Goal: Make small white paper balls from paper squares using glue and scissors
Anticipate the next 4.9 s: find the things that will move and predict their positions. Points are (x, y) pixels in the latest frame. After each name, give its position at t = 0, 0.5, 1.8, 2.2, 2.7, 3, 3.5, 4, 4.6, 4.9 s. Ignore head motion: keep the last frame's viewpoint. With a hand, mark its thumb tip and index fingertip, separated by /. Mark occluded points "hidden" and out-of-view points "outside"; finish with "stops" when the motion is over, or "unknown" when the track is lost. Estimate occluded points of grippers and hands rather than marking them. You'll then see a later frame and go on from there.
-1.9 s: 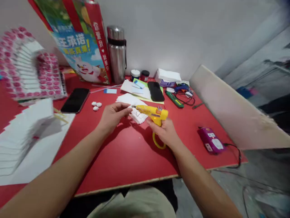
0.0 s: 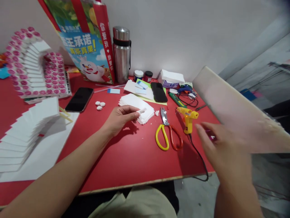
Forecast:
small white paper ball: (140, 112) (143, 118) (140, 119) (141, 118) (140, 118) (140, 117) (141, 118) (140, 118) (136, 114) (135, 113)
left hand: (141, 113)/(139, 113) (143, 120)/(142, 120) (143, 120)/(141, 120) (144, 119)/(140, 117) (144, 120)/(141, 118) (144, 120)/(141, 118) (144, 120)/(144, 117) (144, 120)/(139, 117) (144, 118)/(134, 113) (142, 116)/(132, 113)
right hand: (195, 125)/(197, 124) (147, 116)/(145, 117) (144, 119)/(142, 122) (143, 117)/(143, 117) (145, 119)/(144, 120) (145, 118)/(143, 121) (149, 116)/(144, 120) (149, 115)/(145, 122) (146, 119)/(136, 114) (146, 119)/(136, 112)

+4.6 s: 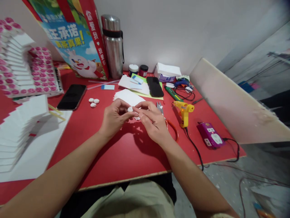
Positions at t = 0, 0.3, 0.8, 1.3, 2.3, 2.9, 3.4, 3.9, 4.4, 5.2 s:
small white paper ball: (130, 110) (129, 109) (127, 105) (136, 114) (138, 114) (136, 114) (137, 116) (136, 114) stops
left hand: (139, 113)/(129, 109) (137, 112)/(127, 108) (132, 107)/(123, 104) (138, 116)/(133, 112) (139, 114)/(136, 114) (139, 113)/(135, 113) (138, 115)/(135, 113) (142, 120)/(135, 115) (139, 114)/(139, 114) (136, 111)/(137, 114)
right hand: (141, 114)/(130, 109) (140, 114)/(130, 107) (142, 113)/(134, 108) (143, 106)/(140, 113) (138, 110)/(137, 113) (136, 112)/(137, 112) (140, 108)/(137, 111) (137, 114)/(140, 114) (139, 111)/(140, 113) (141, 109)/(142, 110)

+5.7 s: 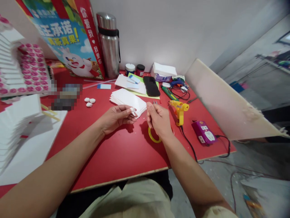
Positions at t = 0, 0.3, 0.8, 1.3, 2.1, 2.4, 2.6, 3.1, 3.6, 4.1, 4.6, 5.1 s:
yellow hot glue gun: (180, 109) (180, 109) (181, 107) (159, 105) (153, 110) (153, 111) (153, 110) (156, 110) (154, 111) stops
small white paper ball: (134, 111) (133, 110) (129, 107) (128, 103) stops
left hand: (134, 111)/(134, 111) (133, 109)/(133, 108) (130, 108)/(130, 104) (126, 105)/(127, 103) (129, 106)/(130, 103) (129, 106)/(130, 102) (129, 106)/(130, 101) (128, 104)/(128, 103) (132, 107)/(129, 104) (132, 108)/(129, 103) stops
right hand: (147, 102)/(149, 117) (165, 124)/(171, 127) (175, 111)/(177, 115) (152, 110)/(149, 111) (146, 116)/(147, 127) (147, 116)/(148, 127) (147, 116)/(148, 127) (149, 115)/(149, 125) (147, 117)/(148, 127) stops

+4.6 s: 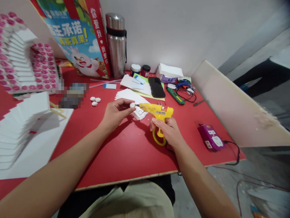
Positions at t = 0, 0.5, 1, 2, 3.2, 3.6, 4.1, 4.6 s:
yellow hot glue gun: (159, 113) (159, 112) (188, 111) (189, 115) stops
left hand: (137, 108)/(134, 103) (136, 107)/(133, 102) (135, 105)/(133, 101) (136, 108)/(137, 105) (135, 107)/(137, 105) (135, 107)/(137, 107) (135, 108)/(136, 108) (134, 107)/(135, 109)
right hand: (152, 118)/(153, 129) (152, 118)/(153, 130) (181, 114)/(179, 119) (144, 109)/(134, 101) (148, 107)/(142, 97) (143, 111)/(134, 101) (141, 114)/(132, 102) (141, 115)/(132, 102)

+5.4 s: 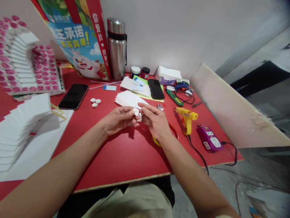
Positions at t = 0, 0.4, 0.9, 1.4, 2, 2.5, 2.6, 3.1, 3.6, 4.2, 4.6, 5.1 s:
small white paper ball: (136, 111) (137, 112) (139, 113) (137, 115) (136, 112) (137, 112) (137, 112) (137, 112) (134, 110) (137, 111) (140, 113) (145, 119)
scissors with yellow and red handles: (170, 128) (170, 128) (170, 128) (170, 128) (170, 128) (170, 128) (170, 128) (170, 128) (170, 128) (162, 126) (173, 136) (157, 140)
left hand: (136, 113)/(139, 113) (138, 112)/(140, 114) (141, 115)/(142, 112) (142, 117)/(142, 115) (137, 115)/(137, 111) (141, 113)/(139, 112) (141, 113)/(139, 112) (140, 113)/(140, 113) (138, 111)/(135, 109) (136, 113)/(138, 108) (137, 114)/(140, 109) (145, 121)/(144, 116)
right hand: (142, 108)/(139, 104) (139, 111)/(136, 102) (142, 108)/(136, 104) (138, 113)/(135, 105) (139, 110)/(143, 108) (139, 112)/(141, 110) (138, 112)/(140, 111) (139, 111)/(140, 111) (153, 111)/(153, 115) (165, 135)/(168, 130) (167, 142)/(170, 127) (147, 146)/(156, 132)

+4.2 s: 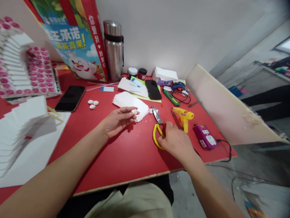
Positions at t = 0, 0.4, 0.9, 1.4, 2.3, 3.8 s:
small white paper ball: (135, 112) (138, 114) (143, 119) (143, 123) (140, 116) (139, 117)
scissors with yellow and red handles: (159, 126) (170, 135) (155, 140) (155, 140) (161, 124) (159, 116)
left hand: (134, 114)/(136, 109) (135, 115)/(137, 110) (143, 121)/(142, 117) (147, 124)/(146, 122) (143, 120)/(141, 114) (142, 119)/(143, 115)
right hand: (163, 134)/(165, 129) (165, 141)/(168, 127) (146, 146)/(154, 132) (145, 145)/(155, 132) (160, 126)/(165, 123) (140, 117)/(140, 118)

